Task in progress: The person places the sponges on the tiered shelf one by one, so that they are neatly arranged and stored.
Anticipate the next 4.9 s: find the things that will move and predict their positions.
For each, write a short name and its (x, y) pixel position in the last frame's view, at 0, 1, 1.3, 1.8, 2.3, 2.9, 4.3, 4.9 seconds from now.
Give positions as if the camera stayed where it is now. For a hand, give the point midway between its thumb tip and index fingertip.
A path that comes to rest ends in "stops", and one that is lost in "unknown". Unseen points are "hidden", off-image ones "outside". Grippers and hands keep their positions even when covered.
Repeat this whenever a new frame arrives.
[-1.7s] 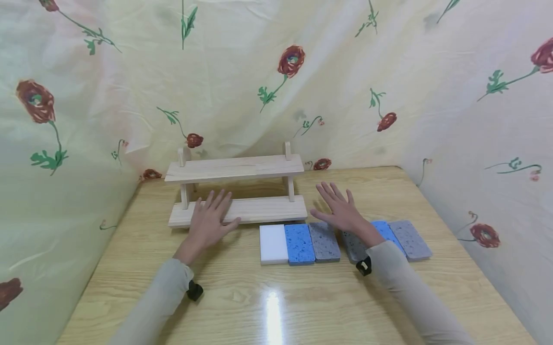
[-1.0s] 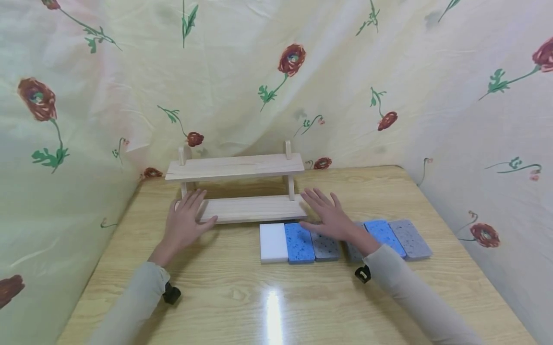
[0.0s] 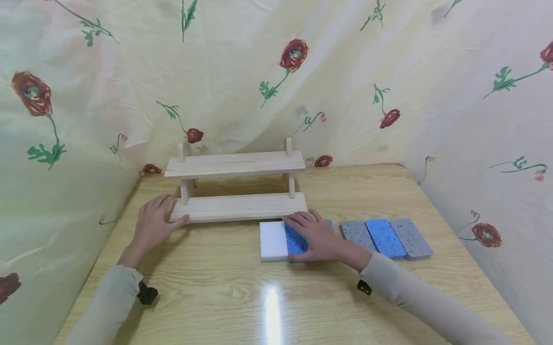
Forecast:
white sponge: (273, 241) (272, 242) (271, 244) (271, 247) (271, 248) (271, 250) (272, 236) (274, 214)
right hand: (294, 238) (288, 242) (286, 243) (285, 245) (285, 246) (284, 248) (286, 234) (290, 213)

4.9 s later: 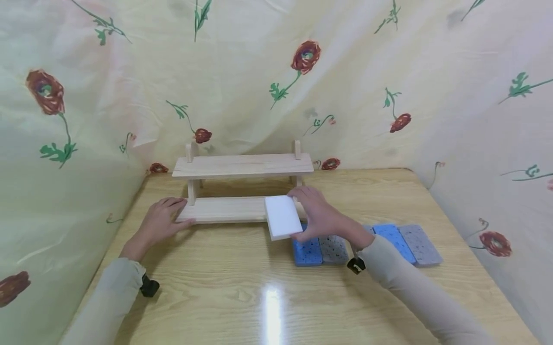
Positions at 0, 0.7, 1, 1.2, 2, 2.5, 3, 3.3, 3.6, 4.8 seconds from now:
white sponge: (283, 217) (281, 198) (279, 192) (277, 188) (258, 169) (244, 157) (229, 152) (221, 153) (219, 155) (213, 159)
right hand: (298, 216) (297, 200) (296, 194) (293, 190) (275, 170) (261, 159) (246, 155) (239, 155) (236, 158) (228, 161)

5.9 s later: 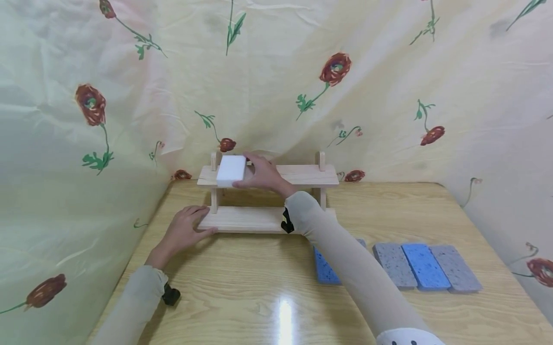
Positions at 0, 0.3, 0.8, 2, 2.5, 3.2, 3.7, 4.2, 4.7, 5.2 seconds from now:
right hand: (247, 169) (247, 169) (247, 167) (256, 179) (269, 199) (304, 224) (329, 237) (342, 250) (346, 257) (347, 258)

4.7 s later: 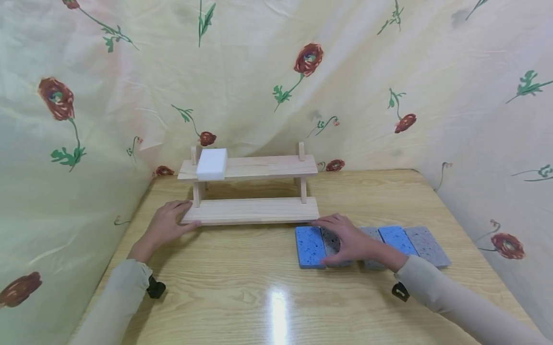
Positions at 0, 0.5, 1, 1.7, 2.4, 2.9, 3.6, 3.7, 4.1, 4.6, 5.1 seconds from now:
blue speckled sponge: (310, 247) (310, 247) (310, 247) (310, 247) (308, 248) (304, 251) (293, 253) (292, 254) (288, 254) (283, 245) (283, 235)
right hand: (325, 243) (326, 244) (326, 246) (324, 247) (322, 248) (318, 249) (307, 252) (306, 252) (302, 251) (298, 242) (299, 232)

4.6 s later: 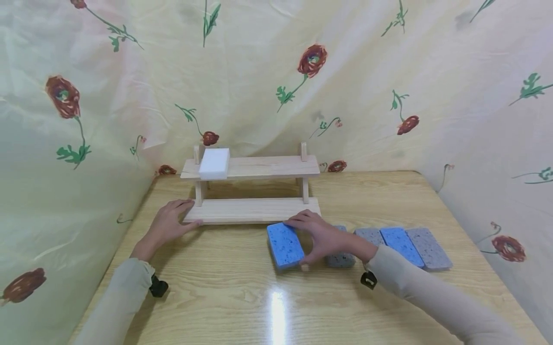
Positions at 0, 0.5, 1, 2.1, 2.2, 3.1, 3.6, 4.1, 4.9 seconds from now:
blue speckled sponge: (285, 245) (285, 235) (283, 226) (279, 211) (278, 208) (270, 189) (268, 179) (264, 175) (259, 169)
right hand: (300, 243) (301, 233) (299, 225) (294, 209) (294, 207) (286, 188) (284, 179) (280, 176) (275, 170)

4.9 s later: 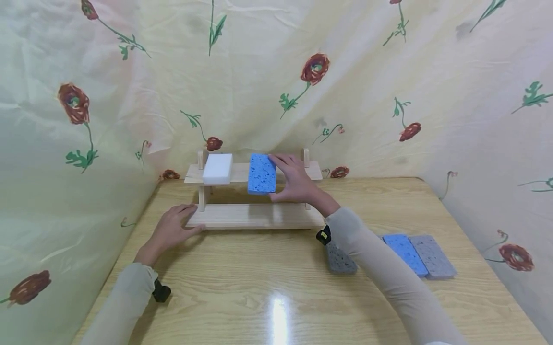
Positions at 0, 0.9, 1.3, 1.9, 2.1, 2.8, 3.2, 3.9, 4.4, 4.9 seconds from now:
blue speckled sponge: (262, 173) (259, 172) (258, 172) (257, 170) (256, 171) (255, 169) (253, 168) (250, 168) stops
right hand: (277, 175) (274, 173) (274, 174) (271, 172) (271, 172) (270, 170) (268, 169) (265, 168) stops

